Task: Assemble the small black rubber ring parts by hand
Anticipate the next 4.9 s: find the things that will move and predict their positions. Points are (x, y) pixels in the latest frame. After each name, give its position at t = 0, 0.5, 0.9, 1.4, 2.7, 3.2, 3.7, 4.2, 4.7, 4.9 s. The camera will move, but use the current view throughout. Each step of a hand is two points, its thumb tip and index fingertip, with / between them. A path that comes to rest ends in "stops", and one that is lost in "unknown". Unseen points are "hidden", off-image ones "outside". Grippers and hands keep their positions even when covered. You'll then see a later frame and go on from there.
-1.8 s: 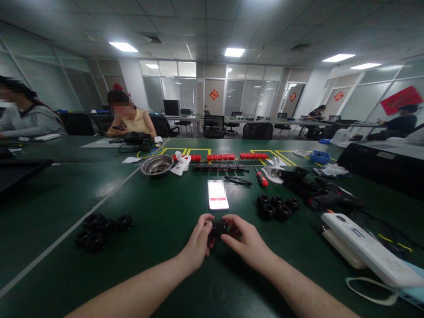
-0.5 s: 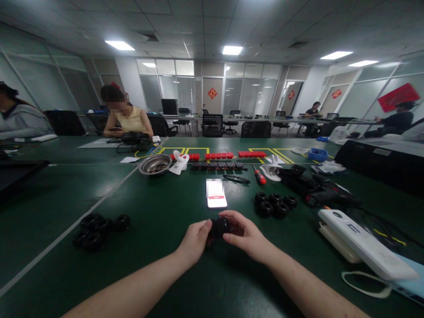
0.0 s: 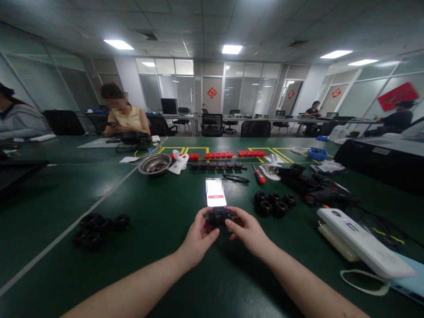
small black rubber ring assembly: (219, 216) (219, 227) (222, 222) (220, 228) (218, 227) (219, 222) (218, 230) (217, 226) stops
left hand: (219, 226)/(214, 212) (214, 218)/(212, 219) (220, 227)/(219, 217) (215, 221)/(217, 234) (209, 216)/(213, 219) (219, 226)/(217, 222) (212, 217)/(213, 223) (216, 227)/(213, 213) (216, 223)/(214, 225) (215, 221)/(213, 222)
right hand: (225, 224)/(222, 210) (223, 239)/(219, 221) (226, 222)/(224, 212) (225, 225)/(222, 216) (224, 241)/(217, 215) (226, 230)/(222, 213) (220, 239)/(217, 220) (221, 237)/(220, 220) (222, 241)/(219, 219) (225, 239)/(216, 220)

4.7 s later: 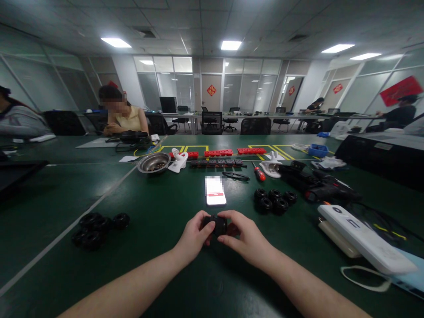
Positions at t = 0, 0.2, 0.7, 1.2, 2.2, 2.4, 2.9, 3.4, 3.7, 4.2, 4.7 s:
left hand: (215, 220)/(213, 223) (214, 219)/(212, 219) (222, 234)/(222, 216) (214, 223)/(216, 231) (210, 214)/(215, 226) (208, 212)/(213, 228) (209, 218)/(210, 206) (210, 218)/(217, 218) (216, 225)/(217, 214) (210, 217)/(216, 232) (210, 216)/(211, 216)
right hand: (221, 239)/(217, 217) (224, 236)/(214, 218) (222, 226)/(222, 216) (225, 231)/(217, 213) stops

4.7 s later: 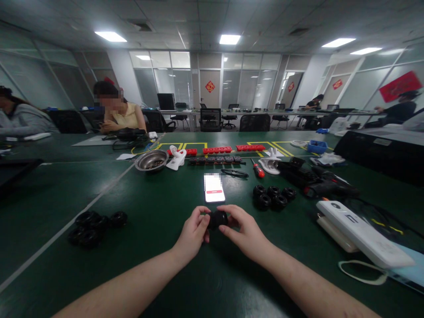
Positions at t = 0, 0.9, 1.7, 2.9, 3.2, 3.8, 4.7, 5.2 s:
left hand: (209, 214)/(210, 213) (210, 213)/(212, 218) (211, 216)/(214, 225) (217, 224)/(214, 213) (213, 219)/(215, 223) (219, 227)/(215, 211) (213, 220)/(213, 213) (207, 215)/(214, 226)
right hand: (223, 228)/(217, 210) (221, 230)/(216, 213) (222, 232)/(215, 214) (224, 225)/(219, 209) (224, 229)/(217, 211) (222, 226)/(221, 209) (222, 217)/(221, 213) (224, 232)/(218, 209)

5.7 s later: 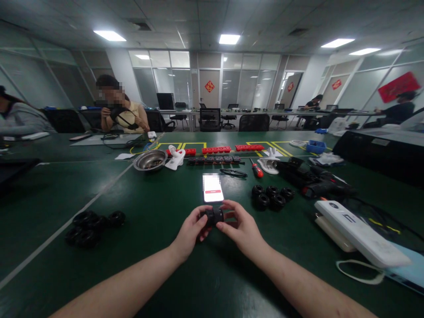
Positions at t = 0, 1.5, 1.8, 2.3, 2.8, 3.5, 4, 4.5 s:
small black rubber ring assembly: (213, 216) (215, 216) (213, 226) (215, 216) (212, 221) (213, 222) (214, 215) (213, 224)
left hand: (207, 214)/(210, 212) (216, 222)/(216, 211) (205, 212)/(211, 230) (210, 217)/(213, 208) (206, 213)/(212, 213) (210, 215)/(212, 221) (214, 222)/(212, 207) (207, 213)/(210, 224)
right hand: (218, 224)/(219, 204) (221, 219)/(218, 206) (217, 234)/(210, 218) (221, 225)/(215, 206) (217, 231)/(214, 205) (217, 228)/(212, 214) (219, 220)/(219, 209) (218, 227)/(211, 216)

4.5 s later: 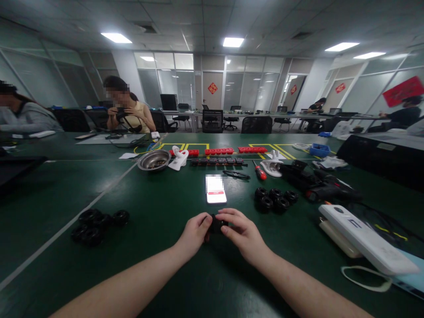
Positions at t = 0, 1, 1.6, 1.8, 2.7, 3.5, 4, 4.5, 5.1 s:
small black rubber ring assembly: (217, 225) (217, 220) (218, 218) (219, 217) (217, 221) (216, 218) (218, 216) (217, 221) (218, 216)
left hand: (212, 215)/(214, 226) (213, 217)/(217, 223) (219, 225)/(217, 211) (218, 226)/(217, 208) (216, 219)/(217, 212) (210, 212)/(215, 210) (216, 218)/(218, 213) (212, 214)/(214, 210) (218, 222)/(216, 211)
right hand: (222, 228)/(216, 217) (224, 225)/(223, 212) (221, 224)/(224, 217) (224, 222)/(222, 212) (225, 216)/(222, 211) (224, 227)/(219, 209) (224, 224)/(221, 205) (221, 228)/(222, 214) (228, 212)/(222, 204)

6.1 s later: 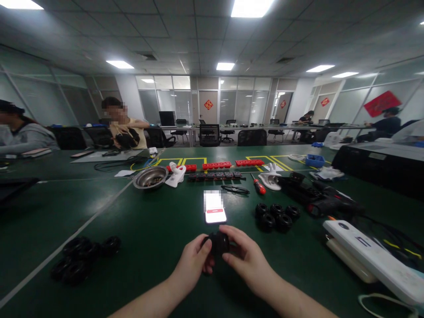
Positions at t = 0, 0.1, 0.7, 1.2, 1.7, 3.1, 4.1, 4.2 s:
left hand: (212, 238)/(216, 246) (206, 234)/(213, 256) (215, 247)/(218, 235) (213, 239)/(215, 238) (214, 243)/(216, 233) (216, 244)/(217, 237) (218, 250)/(214, 229) (214, 246)/(213, 232)
right hand: (226, 256)/(219, 231) (227, 263)/(214, 240) (223, 253)/(222, 232) (224, 255)/(221, 231) (226, 251)/(219, 231) (225, 255)/(223, 234) (226, 244)/(220, 229) (226, 247)/(219, 228)

